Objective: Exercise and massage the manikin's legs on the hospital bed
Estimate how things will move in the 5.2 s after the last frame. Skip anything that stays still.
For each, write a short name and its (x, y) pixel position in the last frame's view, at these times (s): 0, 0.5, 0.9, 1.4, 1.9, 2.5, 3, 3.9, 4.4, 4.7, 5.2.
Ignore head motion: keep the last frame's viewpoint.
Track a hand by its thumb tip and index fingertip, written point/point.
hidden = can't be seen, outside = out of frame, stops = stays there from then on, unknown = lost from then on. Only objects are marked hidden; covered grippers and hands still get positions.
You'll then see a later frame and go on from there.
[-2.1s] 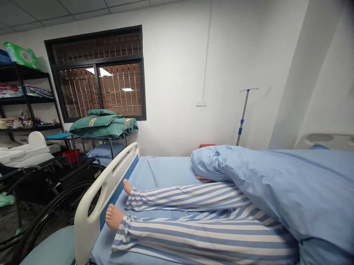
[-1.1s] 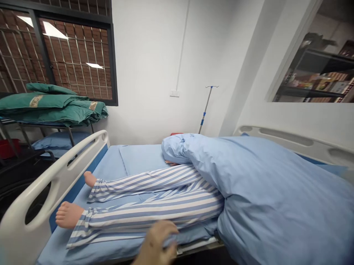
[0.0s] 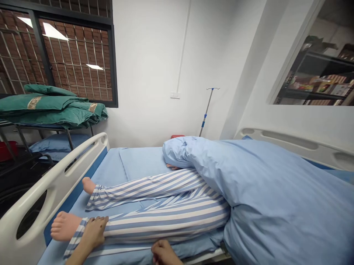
manikin leg in striped pajamas: (150, 225) (157, 218) (171, 210) (182, 201) (174, 211) (160, 232) (175, 209) (169, 221) (160, 234) (163, 228) (174, 210)
left hand: (98, 234)/(108, 220) (97, 220)/(106, 211) (111, 225)/(118, 207) (133, 228)/(135, 216) (117, 219)/(124, 202) (96, 229)/(108, 212) (125, 228)/(128, 210) (117, 234)/(124, 214) (94, 244)/(106, 223) (104, 242)/(114, 220) (128, 235)/(131, 217)
right hand: (153, 250)/(153, 251) (160, 236)/(158, 232) (178, 224)/(178, 221) (183, 212)/(184, 210) (183, 220)/(182, 217) (166, 243)/(167, 235) (183, 224)/(185, 213) (180, 230)/(183, 227) (167, 241)/(167, 236) (176, 238)/(176, 231) (183, 216)/(182, 215)

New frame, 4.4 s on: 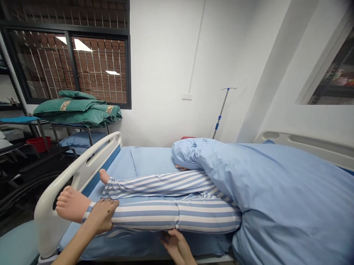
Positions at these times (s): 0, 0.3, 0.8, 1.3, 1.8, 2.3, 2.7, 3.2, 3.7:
manikin leg in striped pajamas: (161, 216) (163, 211) (174, 198) (170, 202) (154, 215) (151, 215) (152, 214) (154, 203) (154, 215)
left hand: (108, 222)/(117, 207) (116, 222)/(124, 206) (135, 221)/(139, 206) (124, 218)/(132, 205) (106, 218)/(117, 207) (106, 216)/(116, 207) (103, 214)/(114, 205) (105, 197)/(115, 190) (105, 216)/(115, 206)
right hand: (170, 232)/(170, 227) (178, 229)/(179, 223) (186, 209)/(185, 208) (182, 216)/(183, 215) (163, 225)/(164, 223) (159, 225)/(161, 224) (159, 224)/(161, 224) (162, 215)/(162, 215) (160, 228)/(159, 228)

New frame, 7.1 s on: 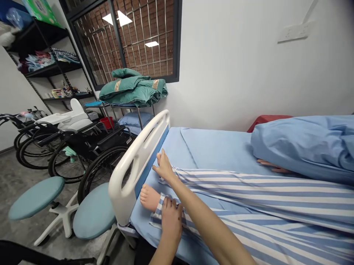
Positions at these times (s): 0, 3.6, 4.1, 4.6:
manikin leg in striped pajamas: (232, 187) (247, 192) (245, 192) (243, 192)
left hand: (180, 213)/(182, 205) (150, 185)/(154, 183) unknown
right hand: (154, 166)/(162, 149) (176, 192)/(169, 184) unknown

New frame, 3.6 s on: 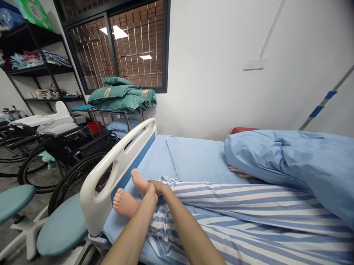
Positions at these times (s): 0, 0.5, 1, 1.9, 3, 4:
manikin leg in striped pajamas: (218, 197) (216, 196) (213, 196) (216, 198) (212, 195) (216, 196)

